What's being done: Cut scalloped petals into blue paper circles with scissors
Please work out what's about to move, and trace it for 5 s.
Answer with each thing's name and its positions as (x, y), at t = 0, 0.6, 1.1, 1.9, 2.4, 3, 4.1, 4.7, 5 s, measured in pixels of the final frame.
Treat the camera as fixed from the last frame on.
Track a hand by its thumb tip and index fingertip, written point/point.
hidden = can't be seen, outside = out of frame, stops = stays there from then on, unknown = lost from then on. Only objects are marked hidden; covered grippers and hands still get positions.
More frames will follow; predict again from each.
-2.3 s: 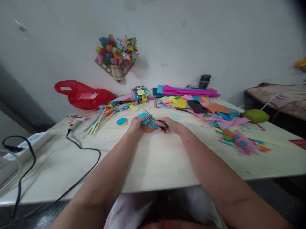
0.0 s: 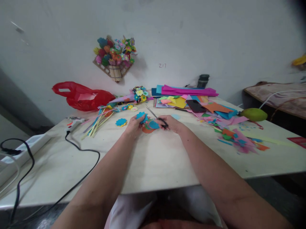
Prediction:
blue scalloped paper circle: (141, 116) (146, 117) (149, 120) (145, 117) (144, 117) stops
left hand: (148, 114)/(145, 116) (152, 118)/(147, 121) (155, 123)/(150, 124) (150, 115)/(147, 117) (150, 114)/(146, 117) (149, 115)/(145, 118) stops
right hand: (154, 122)/(157, 124) (154, 121)/(154, 121) (155, 121)/(154, 115) (151, 121)/(154, 123) (152, 121)/(154, 125) stops

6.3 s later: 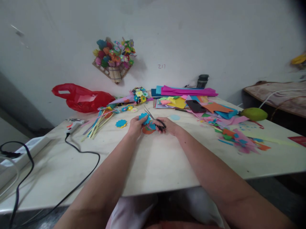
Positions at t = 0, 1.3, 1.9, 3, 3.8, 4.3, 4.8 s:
left hand: (150, 115)/(146, 118) (151, 120)/(147, 122) (149, 121)/(145, 123) (149, 121)/(145, 121) (148, 120)/(144, 121) (149, 121)/(144, 122) (151, 121)/(147, 123)
right hand: (151, 121)/(154, 126) (153, 123)/(157, 128) (153, 126)/(159, 129) (152, 127)/(157, 129) (153, 128)/(157, 129) (154, 124)/(158, 127) (152, 126)/(158, 127)

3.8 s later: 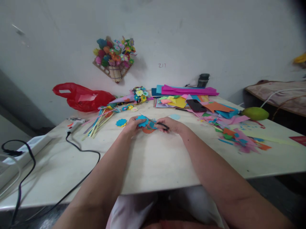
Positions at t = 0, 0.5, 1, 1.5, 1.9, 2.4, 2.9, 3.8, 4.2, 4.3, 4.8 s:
black-handled scissors: (156, 123) (158, 120) (157, 121) (156, 123) (156, 123) (156, 123) (156, 123) (156, 122) (157, 117) stops
blue scalloped paper circle: (142, 121) (142, 119) (146, 121) (145, 122) (145, 122) (144, 123) (144, 123) (144, 123) (145, 122) (146, 122) (149, 123)
left hand: (148, 119)/(144, 120) (149, 120)/(144, 121) (151, 120)/(147, 122) (150, 121)/(147, 121) (150, 121)/(147, 121) (148, 121)/(146, 121) (148, 121)/(147, 121) (148, 121)/(145, 121) (151, 124)/(147, 124) (152, 125)/(148, 124) (155, 129)/(150, 129)
right hand: (154, 127)/(157, 128) (154, 124)/(158, 126) (153, 125)/(158, 127) (152, 127)/(158, 129) (152, 127)/(158, 129) (151, 128)/(158, 129) (151, 128)/(157, 130) (152, 127)/(156, 127) (153, 125)/(154, 120) stops

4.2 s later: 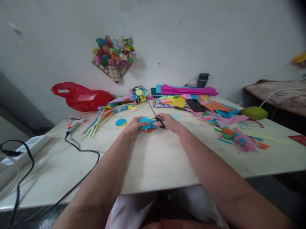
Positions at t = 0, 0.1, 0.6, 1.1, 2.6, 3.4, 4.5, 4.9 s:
blue scalloped paper circle: (145, 122) (146, 122) (148, 123) (148, 121) (142, 115) stops
left hand: (151, 124)/(147, 123) (152, 124)/(147, 124) (154, 129)/(150, 128) (152, 125)/(151, 124) (146, 115)/(144, 114) stops
right hand: (152, 125)/(154, 119) (152, 124)/(154, 118) (151, 124)/(152, 118) (151, 124)/(153, 118) (149, 120)/(154, 125) stops

